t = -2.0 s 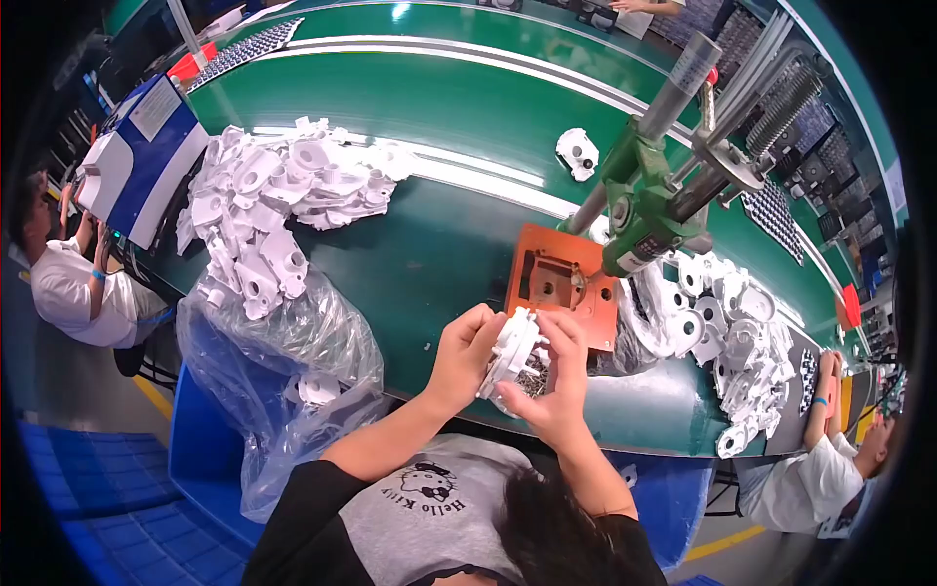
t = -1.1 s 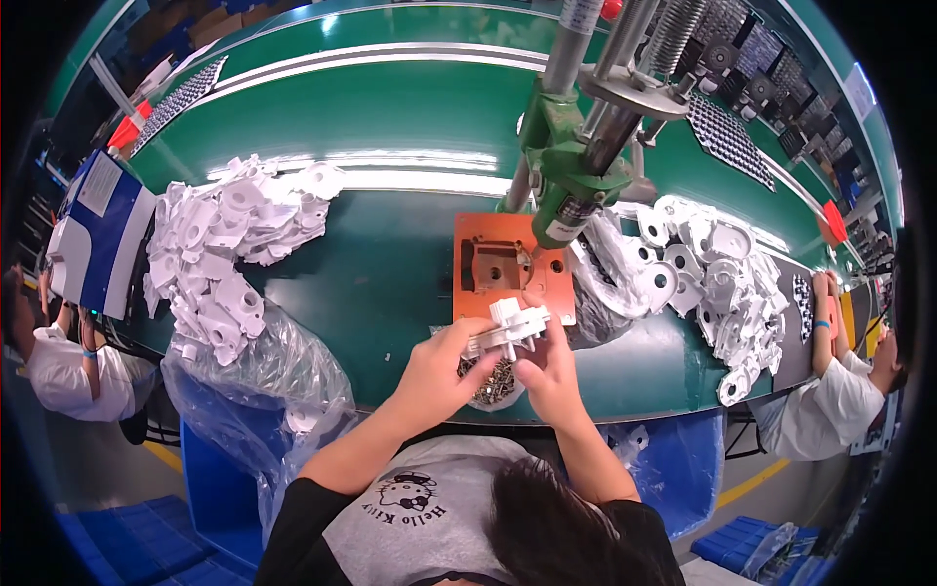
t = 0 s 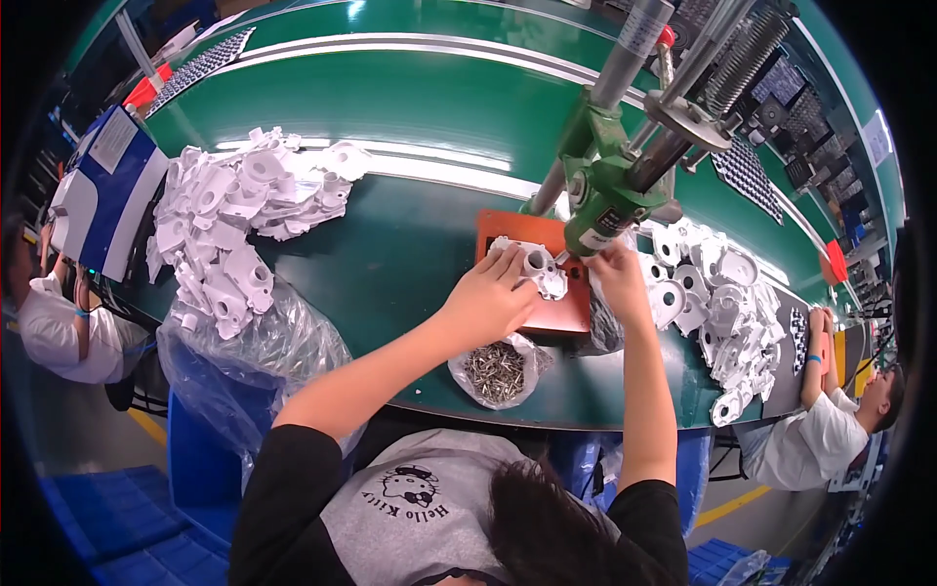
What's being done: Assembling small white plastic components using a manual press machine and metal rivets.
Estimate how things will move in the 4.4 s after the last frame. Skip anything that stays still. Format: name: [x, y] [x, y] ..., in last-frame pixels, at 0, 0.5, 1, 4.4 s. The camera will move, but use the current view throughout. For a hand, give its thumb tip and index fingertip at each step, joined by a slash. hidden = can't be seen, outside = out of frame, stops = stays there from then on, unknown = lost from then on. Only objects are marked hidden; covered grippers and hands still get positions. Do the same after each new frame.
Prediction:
metal press lever with red knob: [666, 73] [666, 73] [666, 73] [720, 143]
left hand: [528, 304]/[524, 281] [535, 322]/[524, 282] [530, 297]/[525, 283] [527, 275]/[528, 241]
right hand: [583, 256]/[584, 247] [561, 266]/[565, 246] [545, 337]/[549, 326] [784, 133]/[756, 93]

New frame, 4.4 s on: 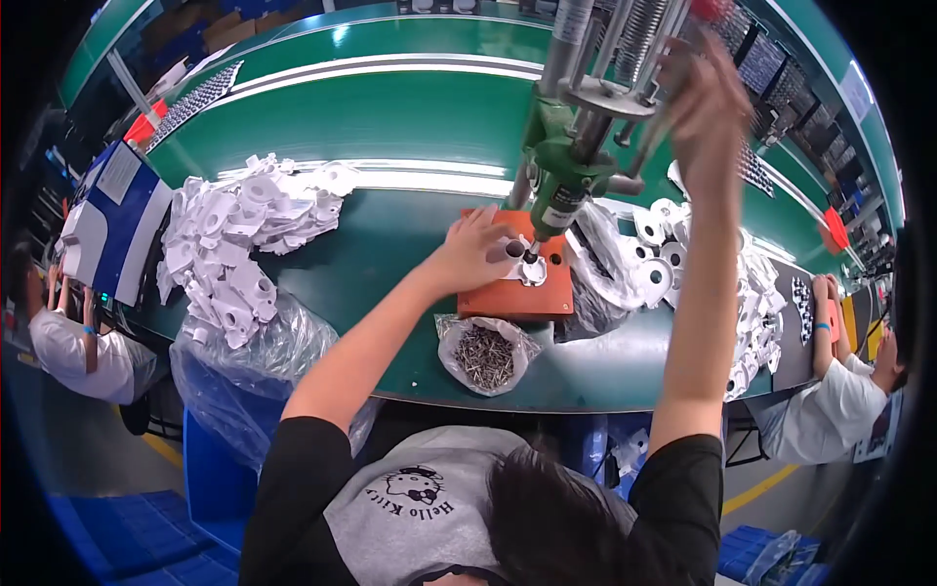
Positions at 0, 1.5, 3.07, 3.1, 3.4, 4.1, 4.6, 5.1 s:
metal press lever with red knob: [662, 110] [618, 69] stops
white plastic housing assembly: [518, 259] [537, 202] stops
white plastic plate with collar: hidden [392, 181] [499, 294] [495, 288] [496, 256] [516, 255] stops
round white plastic housing: hidden [659, 290] [525, 309] [521, 305] [511, 268] [533, 268] stops
left hand: [510, 266]/[509, 235] [386, 177]/[373, 172] [495, 326]/[487, 284] [500, 327]/[486, 284] [478, 288]/[480, 275] [502, 282]/[514, 265] [522, 312]/[519, 273] [522, 322]/[517, 271]
right hand: [729, 89]/[700, 59] [690, 293]/[673, 269] [510, 355]/[555, 286] [514, 355]/[553, 284] [590, 225]/[589, 220] [580, 223]/[579, 217] [556, 253]/[558, 245] [538, 273]/[540, 264]

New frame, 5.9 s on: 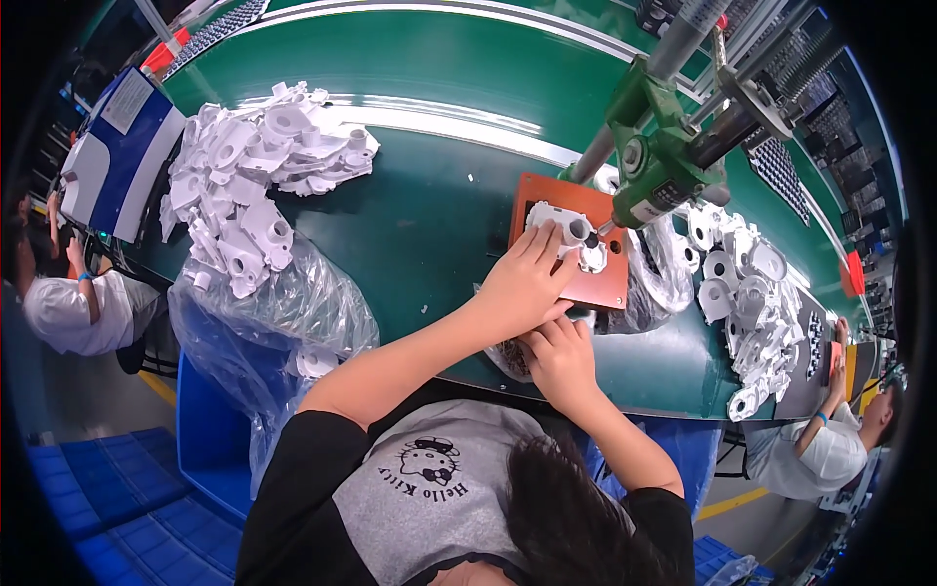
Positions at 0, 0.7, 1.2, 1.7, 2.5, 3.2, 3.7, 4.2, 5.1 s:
metal press lever with red knob: [720, 62] [720, 62] [720, 62] [720, 62] [720, 63] [725, 305] [730, 128] [727, 56] [727, 56]
white plastic plate with collar: [570, 231] [569, 232] [569, 232] [569, 233] [566, 232] [572, 235] [580, 237] [500, 70] [625, 77]
round white plastic housing: [589, 256] [588, 257] [588, 257] [585, 260] [588, 256] [589, 257] [585, 249] [500, 70] [626, 76]
right hand: [528, 346]/[525, 334] [614, 272]/[615, 259] [599, 235]/[605, 228] [600, 244]/[605, 235] [757, 58]/[742, 47] [689, 456]/[683, 454] [775, 74]/[756, 55] [702, 304]/[717, 282] [734, 302]/[732, 283]

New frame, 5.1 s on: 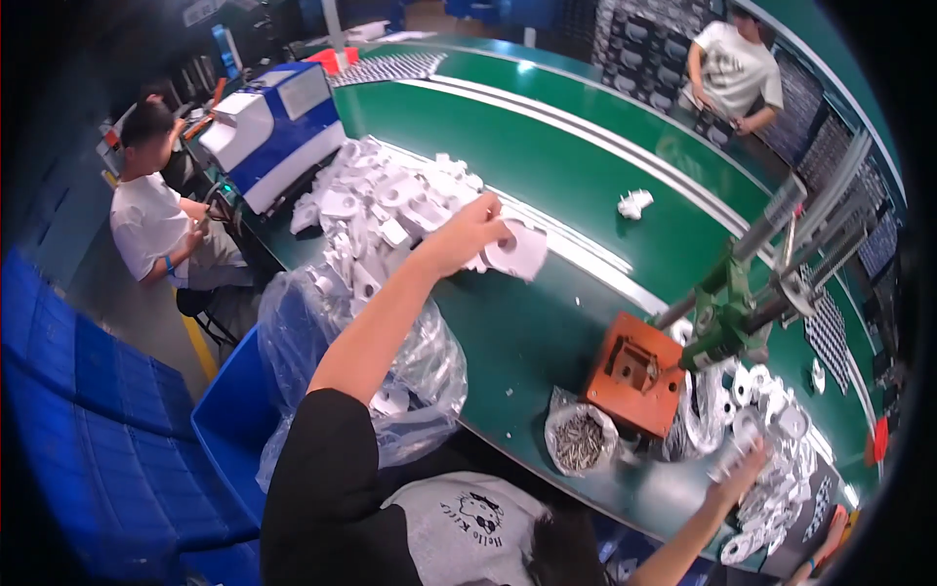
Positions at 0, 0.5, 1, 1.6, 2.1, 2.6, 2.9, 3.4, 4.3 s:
white plastic plate with collar: [515, 249] [591, 399] [626, 402] [635, 357] [640, 359] stops
round white plastic housing: [739, 444] [610, 409] [635, 411] [640, 374] [648, 377] stops
left hand: [510, 227]/[496, 225] [629, 342]/[625, 369] [616, 359]/[620, 367] [613, 372]/[621, 362] [622, 377]/[627, 371] [627, 387]/[628, 379] stops
right hand: [751, 447]/[754, 432] [616, 400]/[628, 368] [644, 395]/[642, 386] [692, 392]/[694, 386] [702, 387]/[703, 382] [698, 389]/[702, 387] [698, 392]/[702, 387] [698, 394]/[704, 388] [684, 376]/[683, 376]

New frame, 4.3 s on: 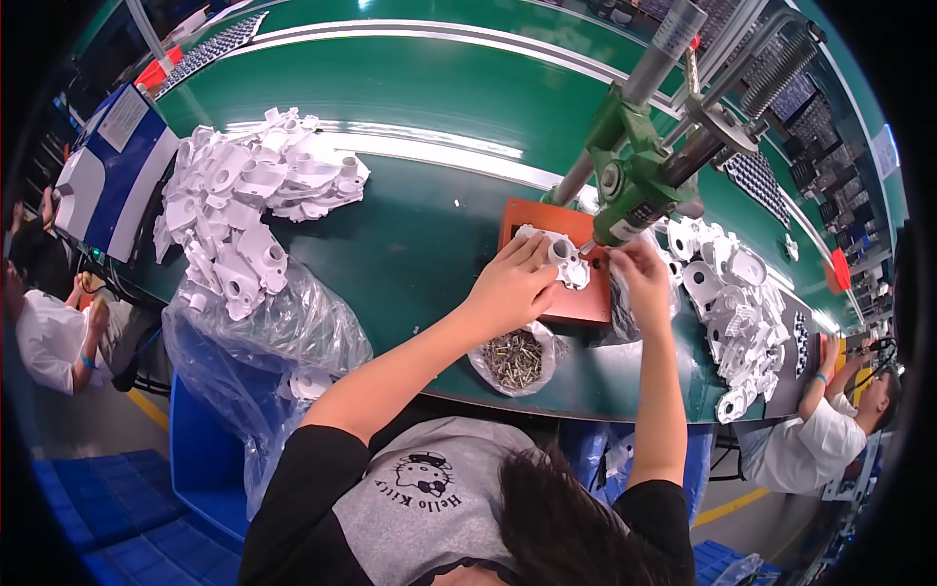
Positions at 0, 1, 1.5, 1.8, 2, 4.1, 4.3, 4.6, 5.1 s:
metal press lever with red knob: [693, 76] [693, 76] [693, 76] [693, 76] [693, 76] [745, 282] [709, 314] [711, 316] [716, 104]
left hand: [551, 284]/[545, 272] [551, 283]/[548, 270] [553, 282]/[546, 271] [554, 281]/[547, 273] [554, 280]/[545, 273] [543, 280]/[544, 268] [546, 287]/[547, 274] [547, 282]/[550, 250] [559, 262]/[573, 224]
right hand: [615, 251]/[614, 251] [573, 312]/[574, 298] [520, 379]/[521, 369] [511, 378]/[512, 371] [510, 374]/[514, 370] [768, 377]/[773, 358] [677, 456]/[675, 452] [689, 443]/[679, 445] [709, 90]/[694, 74]

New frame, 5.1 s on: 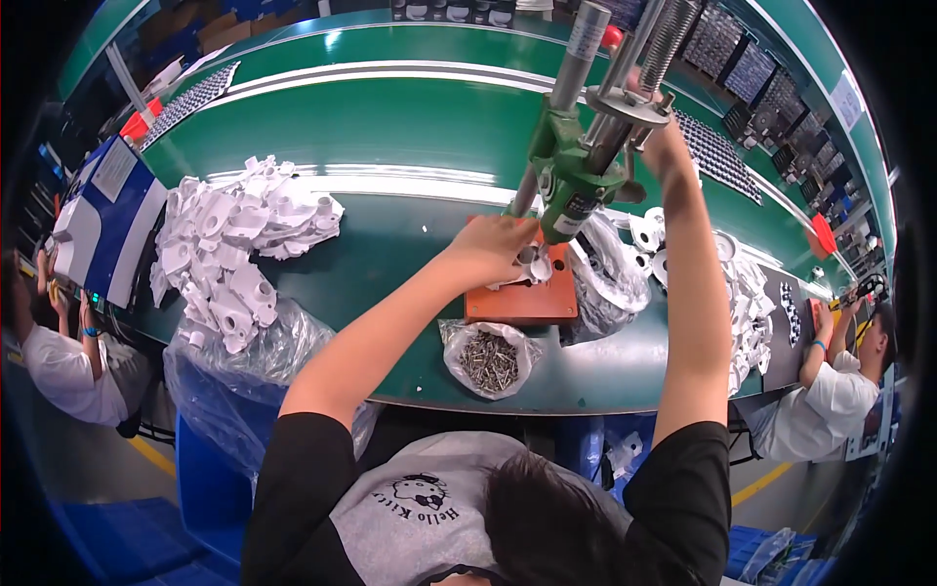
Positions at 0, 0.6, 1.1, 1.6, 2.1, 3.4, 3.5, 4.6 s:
metal press lever with red knob: [632, 91] [612, 73] stops
white plastic plate with collar: [530, 264] [486, 269] [441, 164] [487, 139] [487, 139] hidden hidden hidden
round white plastic housing: [533, 271] [500, 268] [441, 164] [487, 139] [487, 139] hidden hidden hidden
white plastic plate with collar: hidden hidden hidden hidden [508, 317] [508, 251] [508, 246] [511, 260]
round white plastic housing: hidden hidden [646, 213] [660, 256] [546, 313] [524, 262] [523, 259] [527, 277]
left hand: [520, 269]/[528, 231] [483, 286]/[473, 224] [431, 177]/[408, 156] [295, 200]/[288, 194] [489, 318]/[495, 288] [490, 275]/[496, 263] [490, 270]/[496, 259] [519, 302]/[512, 280]
right hand: [632, 80]/[620, 69] [634, 240]/[644, 235] [655, 210]/[656, 210] [670, 248]/[667, 246] [549, 304]/[568, 248] [600, 256]/[602, 249] [599, 259]/[600, 253] [538, 272]/[540, 264]

